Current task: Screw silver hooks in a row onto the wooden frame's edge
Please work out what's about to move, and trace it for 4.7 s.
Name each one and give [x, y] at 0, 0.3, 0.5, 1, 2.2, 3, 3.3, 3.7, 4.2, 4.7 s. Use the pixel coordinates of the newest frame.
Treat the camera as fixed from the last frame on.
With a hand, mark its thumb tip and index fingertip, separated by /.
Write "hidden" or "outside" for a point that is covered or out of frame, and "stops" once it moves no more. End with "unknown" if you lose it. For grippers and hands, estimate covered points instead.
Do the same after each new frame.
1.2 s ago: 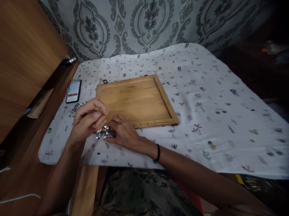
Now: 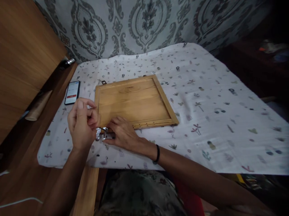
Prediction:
yellow and black screwdriver: [94, 125] [95, 125] [94, 129] [94, 127] [92, 124] [92, 116] [94, 120] [97, 125] [95, 123] [96, 119]
left hand: [83, 95]/[93, 109] [94, 103]/[98, 115] [87, 103]/[92, 116] [87, 103]/[92, 115] [103, 108]/[105, 110] [96, 97]/[98, 104] [109, 110]/[113, 111] [90, 99]/[94, 110] [95, 98]/[100, 107] [98, 95]/[101, 106]

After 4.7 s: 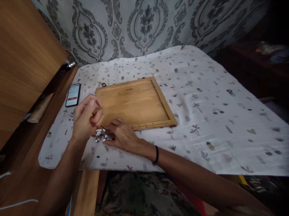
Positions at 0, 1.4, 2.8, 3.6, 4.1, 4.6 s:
yellow and black screwdriver: [95, 121] [88, 127] hidden [97, 124] [93, 128] hidden
left hand: [97, 98]/[101, 109] [89, 109]/[90, 116] [96, 104]/[100, 113] [93, 97]/[96, 106] [96, 106]/[97, 115] [101, 113]/[104, 119]

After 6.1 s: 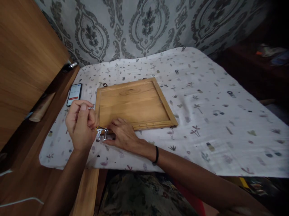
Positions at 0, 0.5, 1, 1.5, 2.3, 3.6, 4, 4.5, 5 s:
yellow and black screwdriver: [95, 126] [91, 120] [93, 120] [91, 127] [92, 127] [94, 127] [94, 126] [89, 125] [92, 125]
left hand: [89, 100]/[92, 108] [90, 97]/[94, 103] [102, 103]/[103, 108] [91, 110]/[92, 115] [94, 110]/[95, 114] [91, 110]/[98, 107] [90, 103]/[92, 113] [105, 116]/[108, 121] [96, 106]/[97, 111]

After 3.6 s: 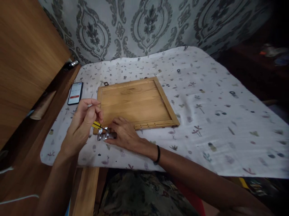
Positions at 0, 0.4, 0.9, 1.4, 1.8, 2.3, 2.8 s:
yellow and black screwdriver: [96, 125] [96, 125] [91, 124] [94, 124] [94, 124] [94, 124] [90, 121]
left hand: [93, 108]/[100, 106] [92, 101]/[94, 111] [107, 115]/[110, 119] [98, 105]/[99, 109] [99, 104]/[98, 109] [101, 105]/[100, 108] [103, 108]/[103, 111]

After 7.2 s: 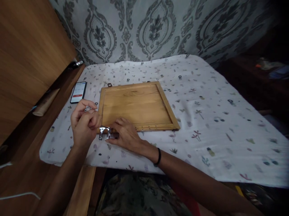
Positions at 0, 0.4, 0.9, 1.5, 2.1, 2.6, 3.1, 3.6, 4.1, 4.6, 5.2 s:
yellow and black screwdriver: [95, 126] [95, 123] [95, 119] hidden hidden hidden hidden [97, 121] [97, 125] [99, 127] [99, 122]
left hand: [98, 108]/[95, 110] [105, 106]/[103, 108] [112, 114]/[112, 116] [104, 114]/[101, 118] [102, 115]/[101, 117] [103, 115]/[102, 117] [106, 111]/[106, 112] [114, 121]/[111, 126] [101, 111]/[100, 113] [102, 111]/[101, 114] [110, 110]/[107, 114]

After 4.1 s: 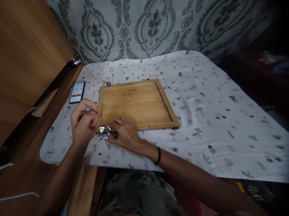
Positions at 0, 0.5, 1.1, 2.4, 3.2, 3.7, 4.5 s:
yellow and black screwdriver: [95, 125] [97, 127] [97, 122] [98, 119] [96, 127] stops
left hand: [98, 111]/[98, 113] [100, 111]/[99, 114] [108, 109]/[104, 114] [108, 99]/[105, 108] [99, 106]/[97, 117] [97, 106]/[97, 118] [101, 106]/[99, 118]

